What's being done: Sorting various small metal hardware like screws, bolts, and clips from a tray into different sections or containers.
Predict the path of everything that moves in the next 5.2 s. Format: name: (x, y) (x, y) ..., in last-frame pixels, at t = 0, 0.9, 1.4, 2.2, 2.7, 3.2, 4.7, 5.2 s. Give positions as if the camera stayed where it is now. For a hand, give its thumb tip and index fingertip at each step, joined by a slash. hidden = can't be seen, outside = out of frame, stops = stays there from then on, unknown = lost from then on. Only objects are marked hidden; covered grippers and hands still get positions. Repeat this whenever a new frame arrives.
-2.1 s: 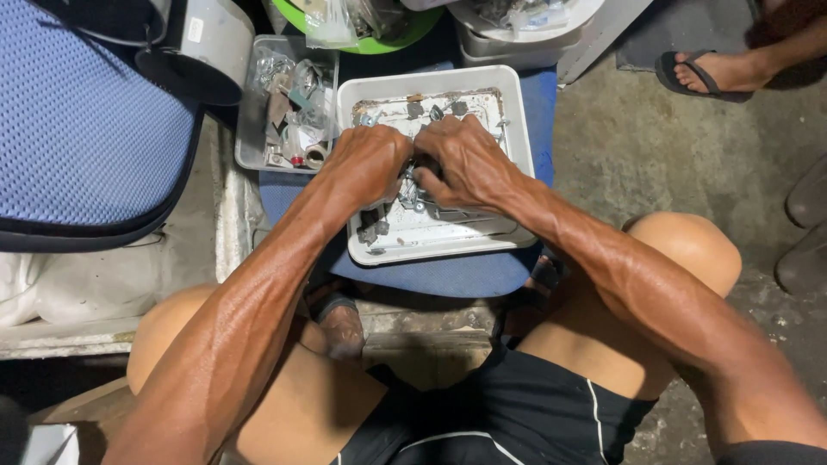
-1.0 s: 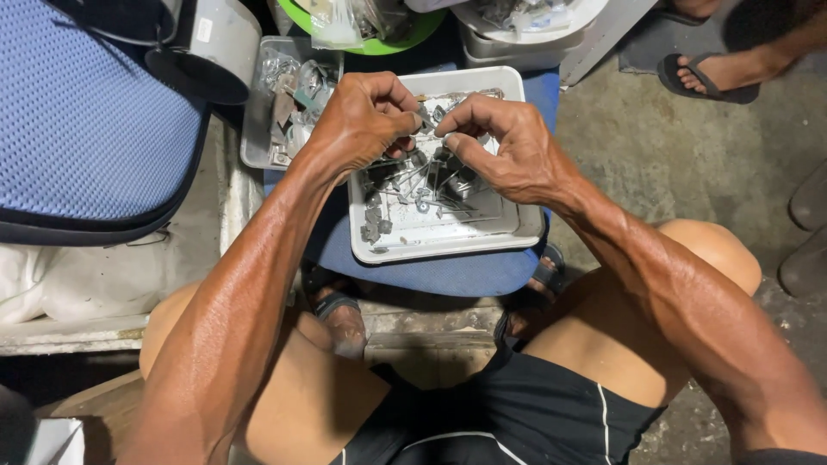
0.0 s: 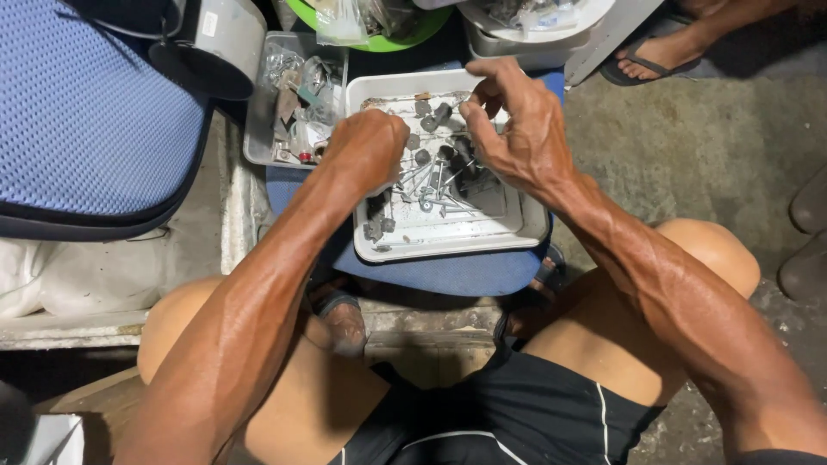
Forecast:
metal roofing nail: hidden hidden hidden (453, 156) (452, 132) (450, 131) (448, 98) hidden
left hand: (362, 150)/(388, 170) (411, 181)/(405, 179) (409, 148)/(412, 148) (412, 156)/(418, 157) (433, 128)/(430, 125) (428, 125)/(431, 122) (428, 104)/(439, 103) (403, 142)/(402, 138)
right hand: (470, 97)/(468, 69) (454, 162)/(446, 159) (430, 191)/(425, 186) (462, 154)/(457, 154) (467, 136)/(463, 141) (462, 130)/(462, 134) (458, 97)/(474, 63) (442, 163)/(437, 154)

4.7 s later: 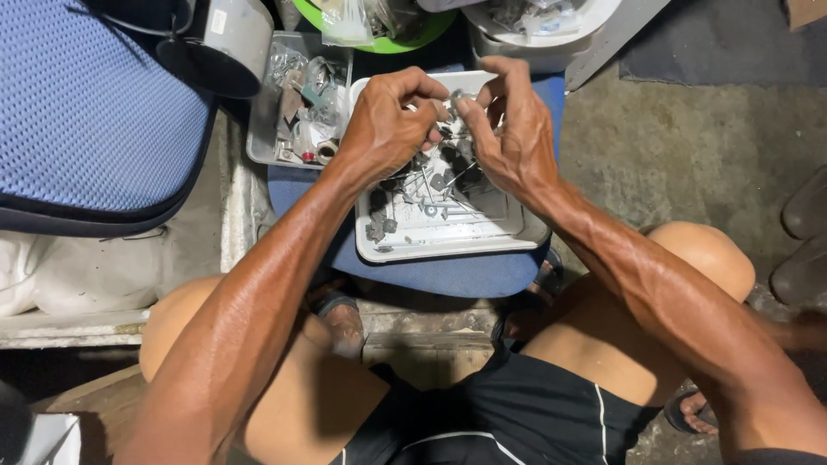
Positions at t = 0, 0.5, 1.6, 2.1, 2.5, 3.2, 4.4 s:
metal roofing nail: hidden (442, 155) (455, 134) hidden hidden hidden hidden
left hand: (436, 105)/(447, 104) (408, 142)/(407, 138) (438, 122)/(438, 126) (444, 119)/(446, 116) (409, 140)/(416, 140) (434, 143)/(417, 139) (456, 165)/(452, 155)
right hand: (466, 98)/(483, 65) (447, 164)/(442, 154) (453, 142)/(455, 130) (476, 117)/(492, 89) (458, 200)/(446, 188) (482, 132)/(478, 123) (481, 128)/(483, 125)

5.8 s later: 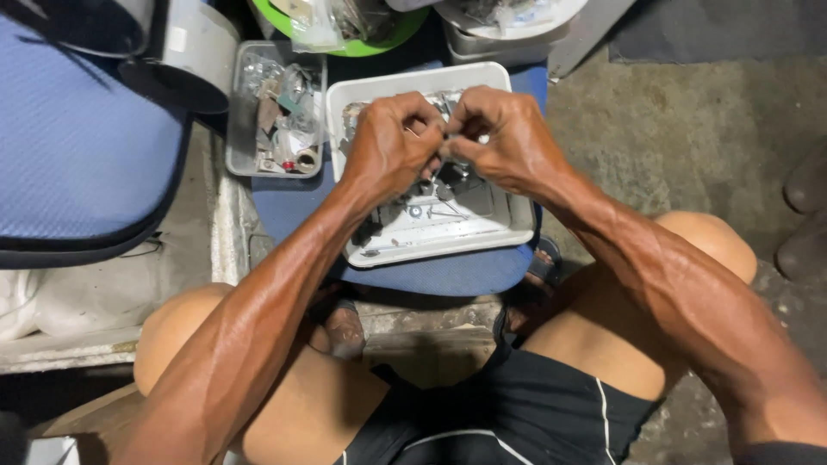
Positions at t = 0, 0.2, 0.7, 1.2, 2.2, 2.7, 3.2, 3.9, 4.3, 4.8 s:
metal roofing nail: hidden hidden hidden hidden (448, 153) (459, 124) hidden hidden hidden hidden
metal roofing nail: hidden hidden hidden hidden hidden hidden hidden (455, 161) (454, 154) (466, 117)
left hand: (440, 124)/(442, 136) (442, 121)/(442, 132) (415, 196)/(415, 200) (422, 198)/(417, 192) (433, 146)/(428, 145) (426, 128)/(426, 126) (441, 181)/(436, 179) (429, 148)/(429, 149) (439, 145)/(443, 149) (441, 118)/(438, 121)
right hand: (449, 138)/(453, 139) (443, 141)/(456, 130) (482, 201)/(470, 193) (483, 205)/(469, 192) (455, 156)/(462, 158) (445, 139)/(446, 109) (468, 99)/(470, 88) (472, 179)/(476, 173) (468, 166)/(473, 168) (446, 132)/(449, 109)

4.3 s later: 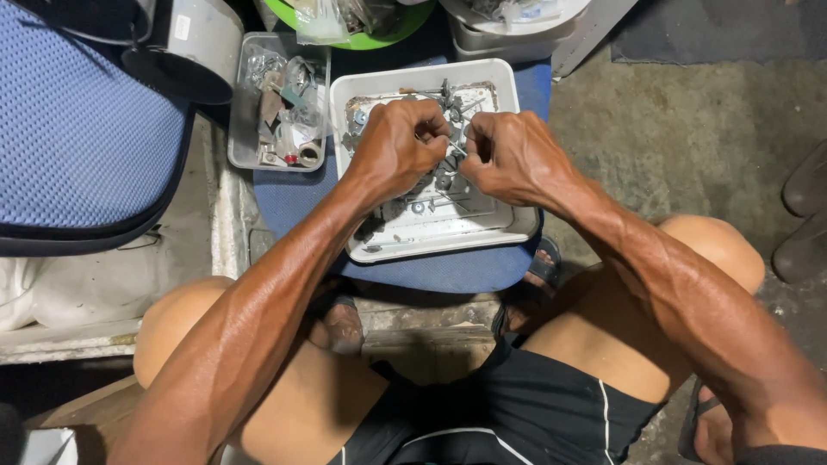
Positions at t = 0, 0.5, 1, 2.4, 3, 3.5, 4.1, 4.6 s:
metal roofing nail: (457, 149) (470, 111) hidden hidden hidden hidden hidden hidden
metal roofing nail: hidden hidden hidden (451, 155) (452, 142) (454, 132) hidden hidden
left hand: (443, 139)/(447, 143) (445, 111)/(442, 114) (354, 120)/(383, 133) (425, 140)/(433, 140) (441, 142)/(448, 142) (443, 127)/(444, 132) (373, 153)/(383, 162) (384, 168)/(384, 165)
right hand: (471, 161)/(476, 163) (450, 126)/(454, 102) (476, 134)/(459, 152) (469, 165)/(471, 164) (455, 147)/(466, 151) (454, 135)/(470, 133) (447, 199)/(441, 196) (471, 149)/(468, 143)

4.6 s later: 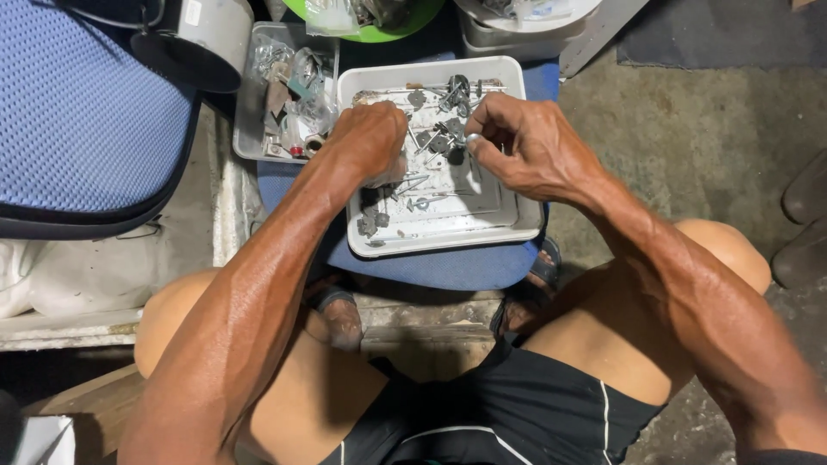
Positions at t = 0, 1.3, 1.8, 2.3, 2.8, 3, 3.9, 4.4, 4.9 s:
metal roofing nail: (472, 139) (456, 128) hidden hidden hidden hidden hidden hidden hidden
metal roofing nail: hidden hidden hidden (463, 146) (479, 112) (480, 110) (456, 102) hidden hidden
left hand: (389, 162)/(389, 160) (445, 127)/(446, 127) (444, 167)/(453, 159) (444, 156)/(448, 163) (446, 126)/(447, 125) (443, 125)/(442, 123) (437, 124)/(442, 127) (386, 133)/(399, 159) (466, 169)/(457, 158)
right hand: (480, 145)/(476, 139) (463, 131)/(463, 124) (485, 152)/(481, 134) (480, 165)/(475, 150) (471, 123)/(478, 103) (475, 118)/(480, 97) (477, 98)/(486, 69) (515, 169)/(507, 147) (523, 118)/(520, 111)

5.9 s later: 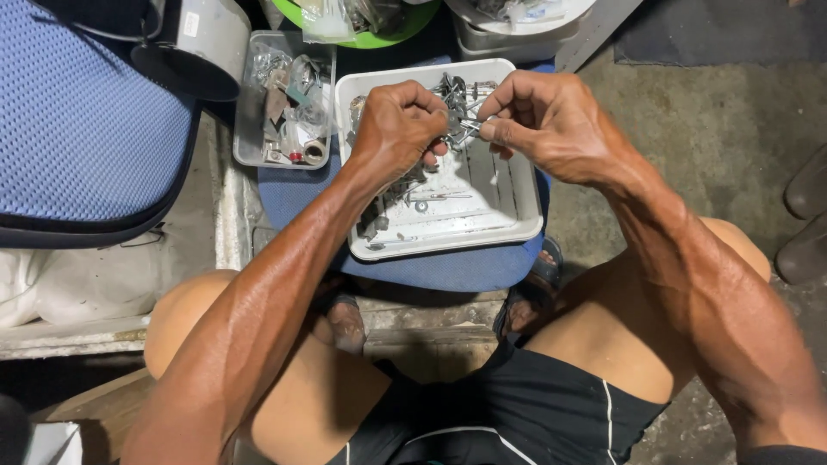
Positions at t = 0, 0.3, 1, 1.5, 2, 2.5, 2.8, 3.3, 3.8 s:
metal roofing nail: hidden hidden hidden hidden hidden (470, 141) (467, 128) (449, 135) (455, 130)
dark gray washer: hidden hidden hidden hidden hidden hidden (420, 125) (429, 131) (449, 134)
left hand: (446, 119)/(444, 115) (448, 122)/(448, 119) (460, 115)/(460, 119) (408, 102)/(421, 106) (371, 114)/(385, 123) (359, 128)/(373, 146) (414, 126)/(416, 134) (422, 132)/(419, 130) (449, 127)/(449, 135)
right hand: (479, 131)/(482, 124) (473, 134)/(479, 132) (468, 128)/(475, 102) (512, 91)/(498, 99) (505, 158)/(501, 150) (467, 143)/(480, 142) (461, 137)/(465, 131) (453, 144)/(453, 137) (458, 130)/(463, 132)

